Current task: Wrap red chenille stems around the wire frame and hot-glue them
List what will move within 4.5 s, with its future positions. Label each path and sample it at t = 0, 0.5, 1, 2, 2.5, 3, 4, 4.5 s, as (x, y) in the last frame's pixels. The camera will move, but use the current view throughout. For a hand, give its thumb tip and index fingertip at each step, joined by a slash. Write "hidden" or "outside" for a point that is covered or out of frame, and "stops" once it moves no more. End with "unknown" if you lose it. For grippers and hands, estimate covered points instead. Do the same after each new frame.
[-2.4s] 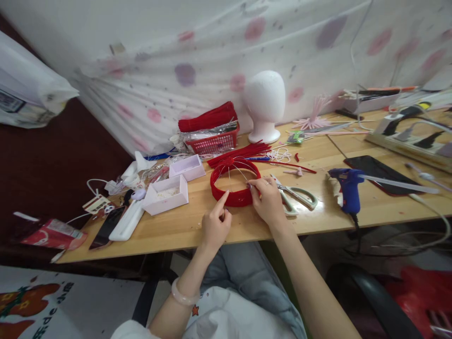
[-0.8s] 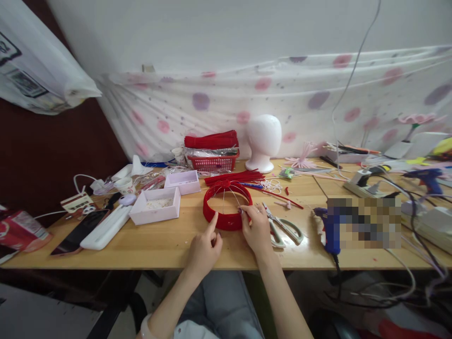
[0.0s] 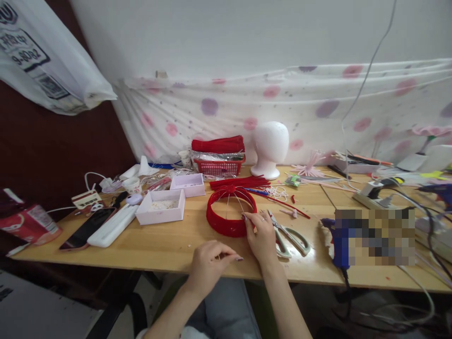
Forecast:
left hand: (236, 252)/(235, 259) (196, 212)/(191, 231) (203, 205)/(208, 203) (209, 213)/(216, 205) (210, 214)/(217, 206) (213, 220)/(220, 208) (214, 219)/(220, 209) (216, 219)/(223, 209)
right hand: (247, 217)/(240, 216) (248, 217)/(243, 218) (230, 217)/(226, 217) (219, 216)/(213, 214) (222, 217)/(214, 213) (222, 216)/(215, 213) (227, 218)/(224, 216) (228, 216)/(227, 216)

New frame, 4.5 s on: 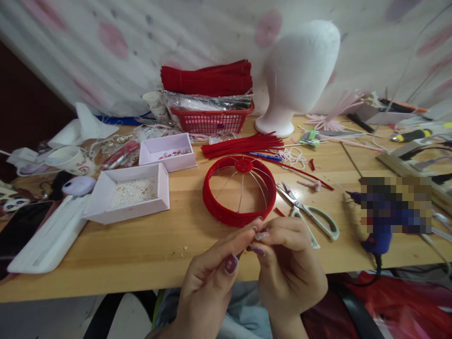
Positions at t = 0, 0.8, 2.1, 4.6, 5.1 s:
round wire frame wrapped in red chenille: (239, 190) (239, 190) (239, 190) (233, 200) (233, 199)
blue hot glue gun: (379, 213) (379, 213) (379, 213) (413, 245) (299, 292)
left hand: (238, 255)/(251, 233) (247, 262)/(258, 236) (176, 208)/(179, 223) (226, 176)/(251, 169) (205, 230)/(220, 233)
right hand: (257, 236)/(257, 240) (265, 234)/(259, 242) (348, 209)/(334, 202) (395, 233)/(375, 237) (273, 301)/(281, 284)

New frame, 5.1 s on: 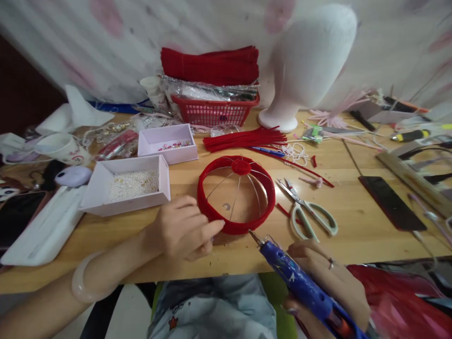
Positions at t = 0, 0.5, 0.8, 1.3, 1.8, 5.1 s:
blue hot glue gun: (305, 287) (276, 273) (273, 272) (275, 272) (275, 271) (378, 211)
left hand: (209, 225)/(225, 228) (207, 221)/(221, 216) (207, 217)/(221, 213) (206, 216)/(220, 213) (207, 215)/(221, 212) (231, 145)/(228, 142)
right hand: (278, 295)/(285, 278) (259, 274)/(268, 267) (259, 272)/(266, 266) (259, 269)/(267, 267) (257, 267)/(267, 270) unknown

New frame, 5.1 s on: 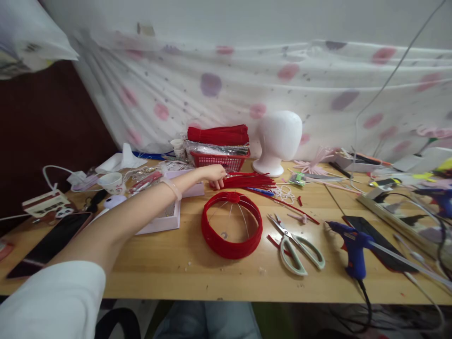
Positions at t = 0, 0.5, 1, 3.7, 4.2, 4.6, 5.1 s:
single red chenille stem: hidden (247, 149) (262, 244) hidden hidden (242, 270) (257, 278)
left hand: (229, 184)/(228, 182) (231, 163)/(228, 167) (243, 232)/(238, 241) unknown

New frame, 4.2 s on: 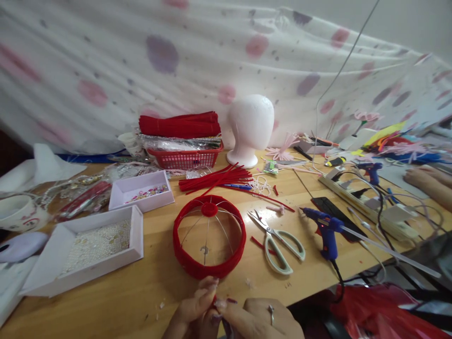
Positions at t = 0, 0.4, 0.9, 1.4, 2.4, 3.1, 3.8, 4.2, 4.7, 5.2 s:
single red chenille stem: hidden (231, 313) (250, 318) (243, 311) (242, 278) (245, 277) (245, 277) (245, 275) stops

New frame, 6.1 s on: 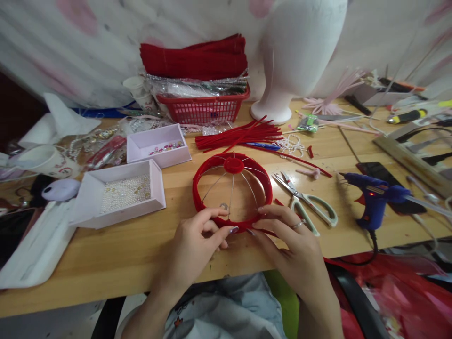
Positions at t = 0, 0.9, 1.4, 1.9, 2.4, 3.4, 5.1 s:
single red chenille stem: (270, 234) (340, 285) (347, 281) (335, 262) (330, 257) hidden (304, 205)
left hand: (229, 224)/(227, 218) (272, 231)/(267, 231) (274, 231)/(268, 235) (214, 229)/(221, 231) (267, 232)/(272, 223) (287, 252)/(289, 260) (187, 204)/(195, 198)
right hand: (258, 227)/(253, 229) (280, 252)/(255, 254) (281, 251)/(255, 247) (286, 245)/(259, 244) (280, 254)/(257, 253) (256, 260)/(249, 239) (281, 220)/(271, 221)

